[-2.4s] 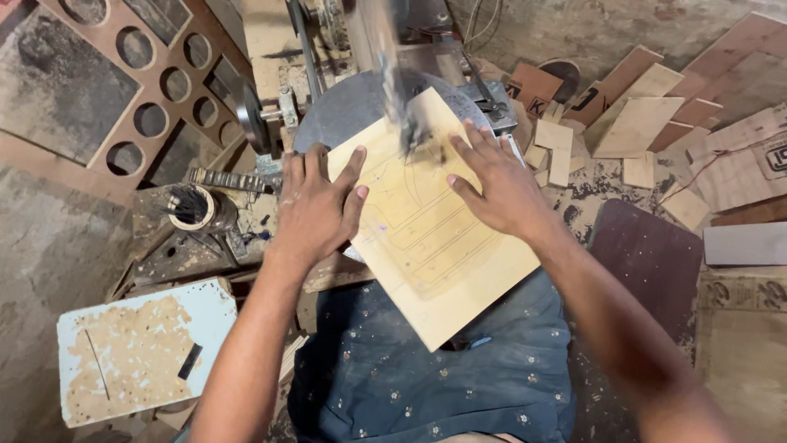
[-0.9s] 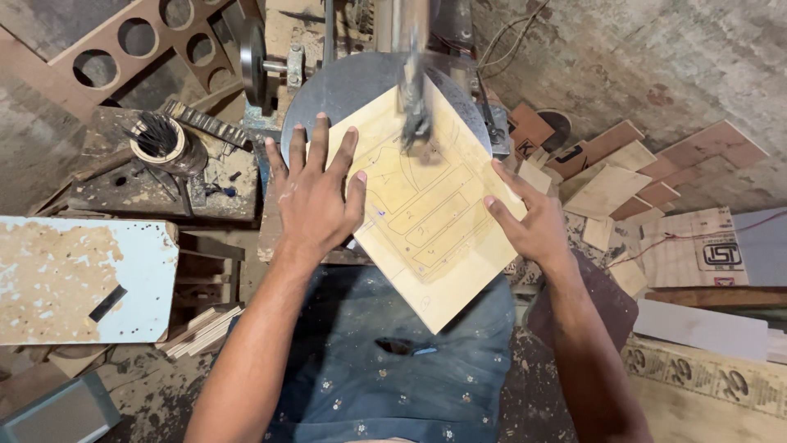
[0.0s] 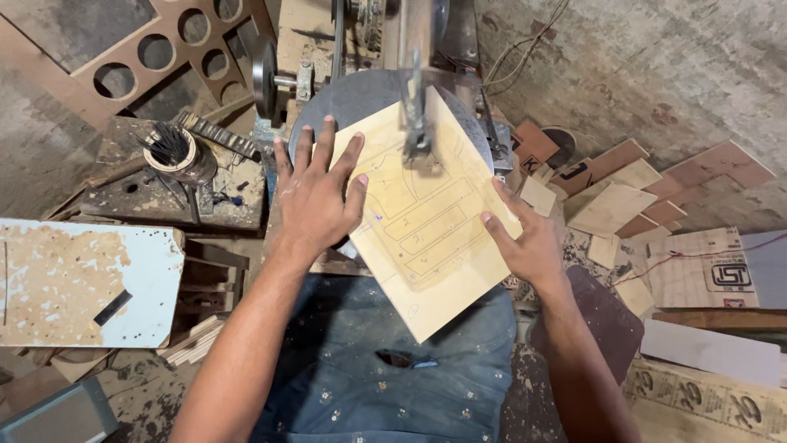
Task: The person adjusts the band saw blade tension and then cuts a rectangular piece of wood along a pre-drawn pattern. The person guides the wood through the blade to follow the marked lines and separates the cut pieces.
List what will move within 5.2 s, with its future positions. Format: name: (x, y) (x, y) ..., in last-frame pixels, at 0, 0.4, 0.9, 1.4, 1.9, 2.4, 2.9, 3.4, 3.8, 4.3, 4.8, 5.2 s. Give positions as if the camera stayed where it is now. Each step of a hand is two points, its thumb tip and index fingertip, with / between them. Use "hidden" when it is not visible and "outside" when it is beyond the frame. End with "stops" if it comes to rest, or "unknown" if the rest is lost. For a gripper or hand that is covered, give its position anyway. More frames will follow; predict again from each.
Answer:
light plywood board with drawn pattern: (418, 212) (420, 211) (419, 208) (416, 208) (410, 205) (409, 203) (405, 199) (406, 199) (404, 196) (404, 192) stops
left hand: (360, 177)/(358, 136) (360, 172)/(359, 132) (360, 166)/(364, 127) (361, 153)/(371, 120) (364, 145)/(377, 114) (367, 135)/(385, 110) (366, 134)/(385, 109) (367, 132)/(388, 107) (370, 127)/(390, 103) (370, 123)/(389, 100) (368, 119)/(388, 97) (369, 117)/(388, 95)
right hand: (485, 217)/(497, 182) (484, 217)/(497, 182) (480, 223)/(496, 187) (475, 228)/(496, 193) (466, 234)/(493, 199) (448, 248)/(488, 208) (445, 248)/(486, 212) (443, 247)/(486, 212) (441, 244)/(486, 211) (441, 241)/(486, 207) (441, 235)/(485, 201) (440, 235)/(484, 201)

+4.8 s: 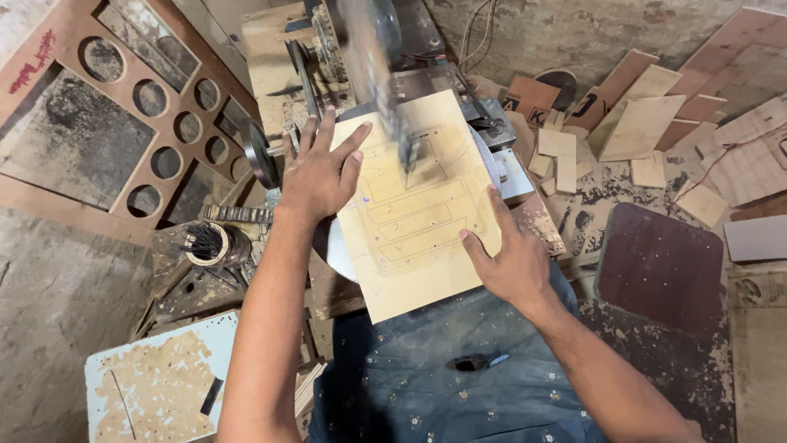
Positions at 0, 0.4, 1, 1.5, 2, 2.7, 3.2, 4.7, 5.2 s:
light plywood board with drawn pattern: (414, 203) (413, 202) (415, 203) (415, 201) (416, 199) (415, 198) (407, 187) (398, 182) (401, 179)
left hand: (357, 155)/(368, 126) (358, 153)/(367, 125) (356, 161)/(363, 130) (349, 166)/(354, 136) (347, 168)/(349, 136) (337, 178)/(330, 148) (349, 239)/(322, 215) (407, 260)/(319, 207) (403, 257)/(318, 199)
right hand: (465, 235)/(494, 186) (464, 235)/(494, 186) (453, 274)/(462, 239) (462, 264)/(466, 229) (466, 256)/(468, 220) (467, 239)/(474, 202) (448, 201)/(459, 153) (458, 196)/(479, 147) (457, 199)/(481, 149)

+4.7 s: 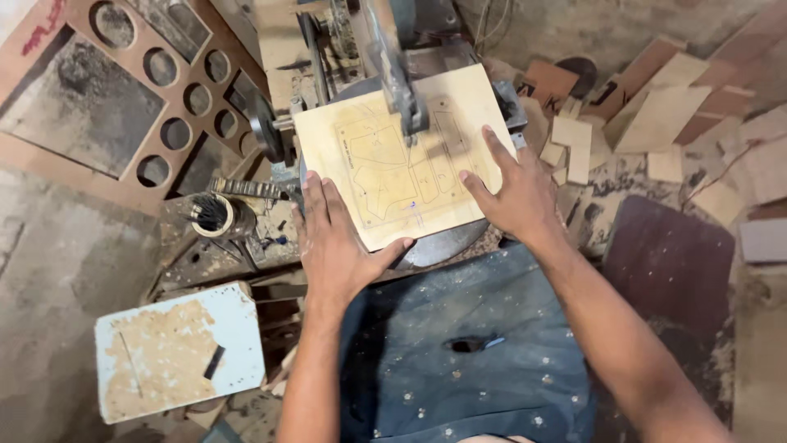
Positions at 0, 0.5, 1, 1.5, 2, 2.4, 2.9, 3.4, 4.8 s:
light plywood board with drawn pattern: (403, 160) (407, 157) (405, 152) (405, 147) (405, 144) (404, 141) (401, 137) (399, 133) (391, 141)
left hand: (408, 239)/(323, 182) (404, 236)/(321, 174) (404, 232)/(320, 171) (403, 229)/(319, 167) (402, 224)/(317, 166) (402, 220)/(317, 160) (402, 216)/(316, 157) (401, 211)/(314, 155) (399, 224)/(314, 182)
right hand: (463, 177)/(488, 127) (462, 180)/(490, 130) (461, 174)/(488, 125) (459, 171)/(484, 123) (457, 166)/(483, 118) (458, 163)/(481, 114) (459, 157)/(479, 106) (458, 153)/(477, 103) (431, 208)/(443, 170)

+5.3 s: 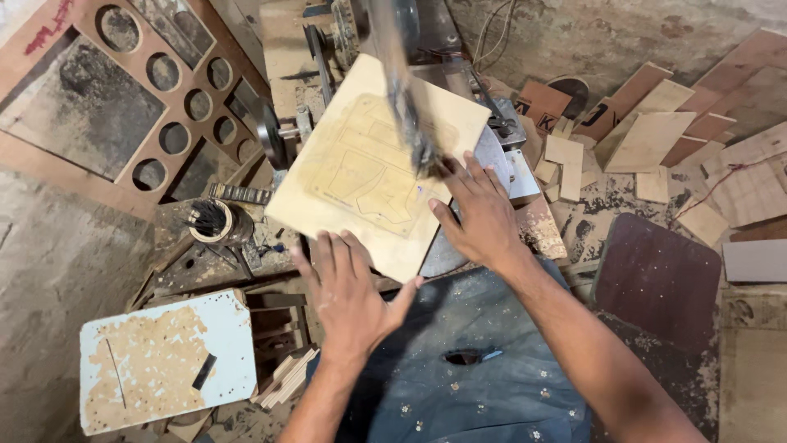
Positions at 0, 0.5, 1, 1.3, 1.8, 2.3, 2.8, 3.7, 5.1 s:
light plywood board with drawn pattern: (379, 170) (377, 193) (371, 188) (371, 187) (370, 178) (371, 175) (371, 175) (370, 159) (388, 144)
left hand: (419, 277)/(344, 235) (423, 285)/(355, 238) (418, 278)/(337, 230) (417, 276)/(336, 228) (413, 270)/(335, 218) (415, 266)/(334, 214) (413, 264)/(334, 214) (406, 252)/(331, 195) (370, 233)/(335, 149)
right hand: (436, 201)/(443, 169) (441, 183)/(434, 162) (438, 182)/(429, 156) (438, 180)/(428, 156) (438, 174)/(434, 152) (437, 171)/(433, 158) (437, 171)/(436, 156) (437, 164)/(434, 153) (441, 184)/(449, 162)

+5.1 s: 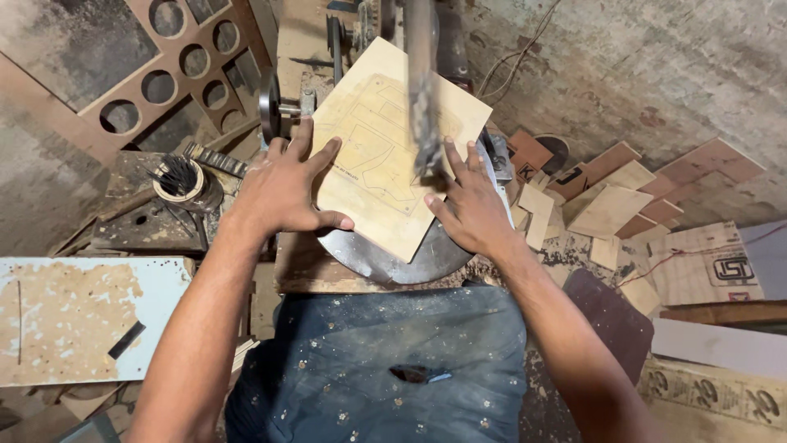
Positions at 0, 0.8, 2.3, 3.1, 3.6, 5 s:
light plywood board with drawn pattern: (389, 148) (396, 150) (406, 141) (367, 144) (357, 151) (330, 201)
left hand: (350, 229)/(335, 138) (395, 248)/(343, 183) (384, 242)/(342, 166) (398, 271)/(342, 211) (299, 223)/(264, 185) (371, 323)/(328, 285)
right hand: (430, 199)/(440, 181) (420, 213)/(433, 179) (414, 204)/(432, 167) (396, 235)/(424, 196) (414, 229)/(425, 192) (425, 205)/(426, 186)

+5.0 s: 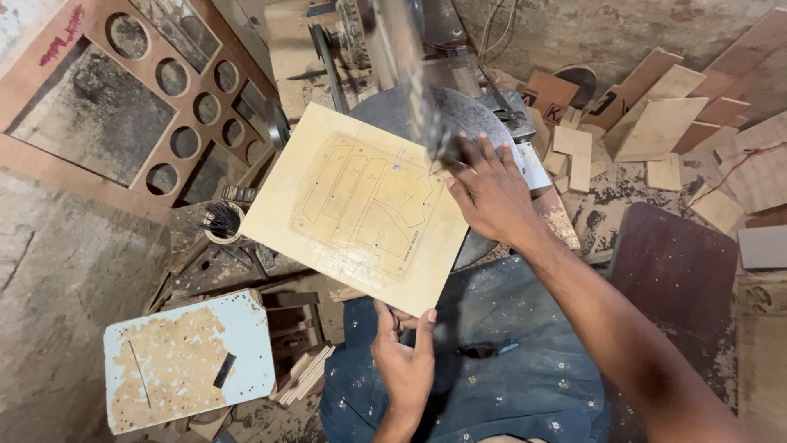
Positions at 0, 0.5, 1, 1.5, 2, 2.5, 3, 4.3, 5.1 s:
light plywood board with drawn pattern: (360, 207) (363, 212) (361, 207) (360, 207) (362, 207) (359, 202) (358, 200) (392, 236) (411, 243)
left hand: (429, 311)/(380, 285) (430, 318)/(381, 291) (426, 309)/(379, 285) (431, 312)/(383, 286) (434, 309)/(385, 286) (433, 302)/(384, 279) (431, 301)/(398, 283) (374, 338)/(314, 309) (414, 350)/(365, 333)
right hand: (451, 185)/(448, 165) (450, 188)/(442, 168) (450, 183)/(446, 162) (446, 182)/(441, 161) (449, 180)/(443, 162) (449, 177)/(445, 158) (449, 169)/(446, 157) (452, 166)/(446, 154) (447, 160)/(436, 141)

